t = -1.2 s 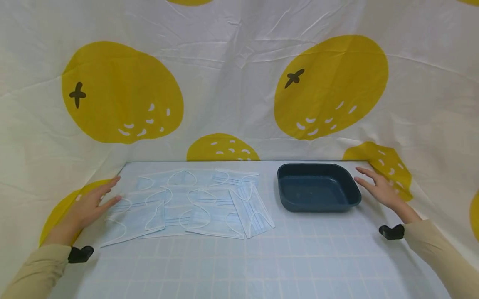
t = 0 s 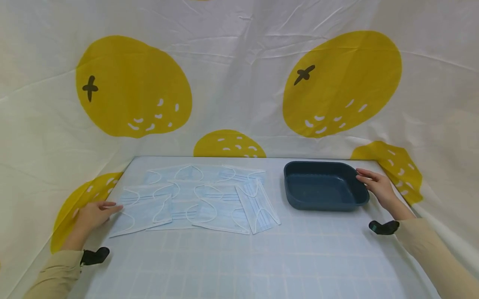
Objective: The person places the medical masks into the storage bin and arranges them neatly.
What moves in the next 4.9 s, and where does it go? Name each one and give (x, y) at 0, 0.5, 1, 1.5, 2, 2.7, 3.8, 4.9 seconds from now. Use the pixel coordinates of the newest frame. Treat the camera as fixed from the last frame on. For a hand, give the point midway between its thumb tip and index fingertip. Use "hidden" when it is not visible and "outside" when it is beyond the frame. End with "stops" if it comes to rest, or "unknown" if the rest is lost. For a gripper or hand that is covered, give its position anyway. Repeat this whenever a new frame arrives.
light blue medical mask: (143, 215) (143, 215) (143, 215) (144, 214) (148, 213) (147, 209) (163, 196) (204, 188)
left hand: (113, 208) (115, 212) (115, 212) (113, 211) (116, 207) (115, 201) (128, 186) (178, 177)

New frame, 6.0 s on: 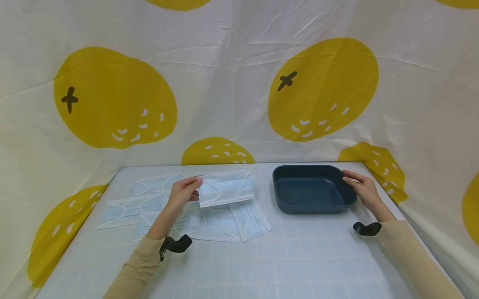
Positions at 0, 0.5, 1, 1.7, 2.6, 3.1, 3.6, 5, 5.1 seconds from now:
light blue medical mask: (226, 189) (240, 182) (257, 177) (273, 176) (296, 179) (305, 180) (310, 181) (319, 183) (319, 183)
left hand: (199, 180) (213, 174) (229, 169) (248, 169) (271, 168) (281, 170) (288, 169) (300, 173) (301, 174)

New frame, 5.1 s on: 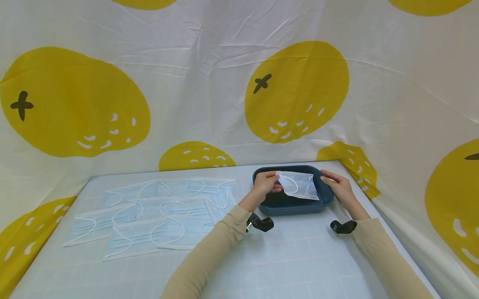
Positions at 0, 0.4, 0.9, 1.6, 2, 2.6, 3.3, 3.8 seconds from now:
light blue medical mask: (297, 184) (298, 186) (297, 188) (298, 190) (295, 191) (292, 195) stops
left hand: (280, 175) (279, 177) (278, 178) (279, 178) (275, 179) (270, 178) (268, 177) (257, 183)

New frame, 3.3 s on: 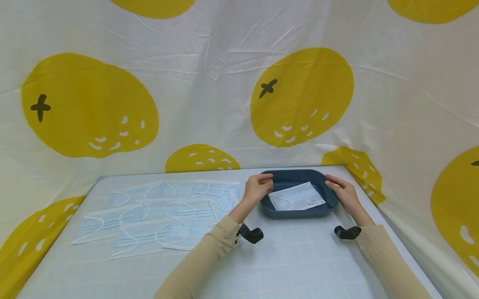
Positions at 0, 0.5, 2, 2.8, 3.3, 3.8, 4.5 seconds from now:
light blue medical mask: (225, 210) (225, 210) (225, 210) (225, 210) (235, 221) (236, 223) (238, 215)
left hand: (272, 180) (261, 185) (226, 188) (224, 191) (224, 195) (222, 198) (218, 196)

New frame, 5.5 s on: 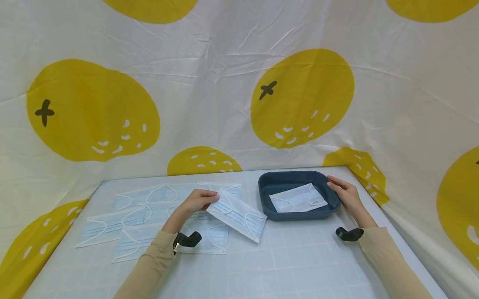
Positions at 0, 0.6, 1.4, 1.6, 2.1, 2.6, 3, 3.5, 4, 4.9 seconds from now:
light blue medical mask: (237, 215) (232, 213) (231, 204) (230, 203) (230, 200) (245, 195) (255, 192) (266, 189) (274, 188) (290, 189)
left hand: (217, 197) (213, 196) (209, 187) (207, 187) (207, 183) (221, 181) (231, 180) (242, 178) (252, 178) (270, 180)

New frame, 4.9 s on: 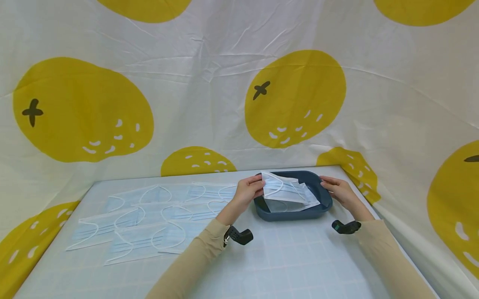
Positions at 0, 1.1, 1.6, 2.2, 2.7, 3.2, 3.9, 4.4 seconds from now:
light blue medical mask: (284, 189) (296, 192) (296, 196) (295, 197) stops
left hand: (264, 180) (279, 185) (276, 188) (273, 189) (270, 188) (268, 189) (269, 190) (272, 187)

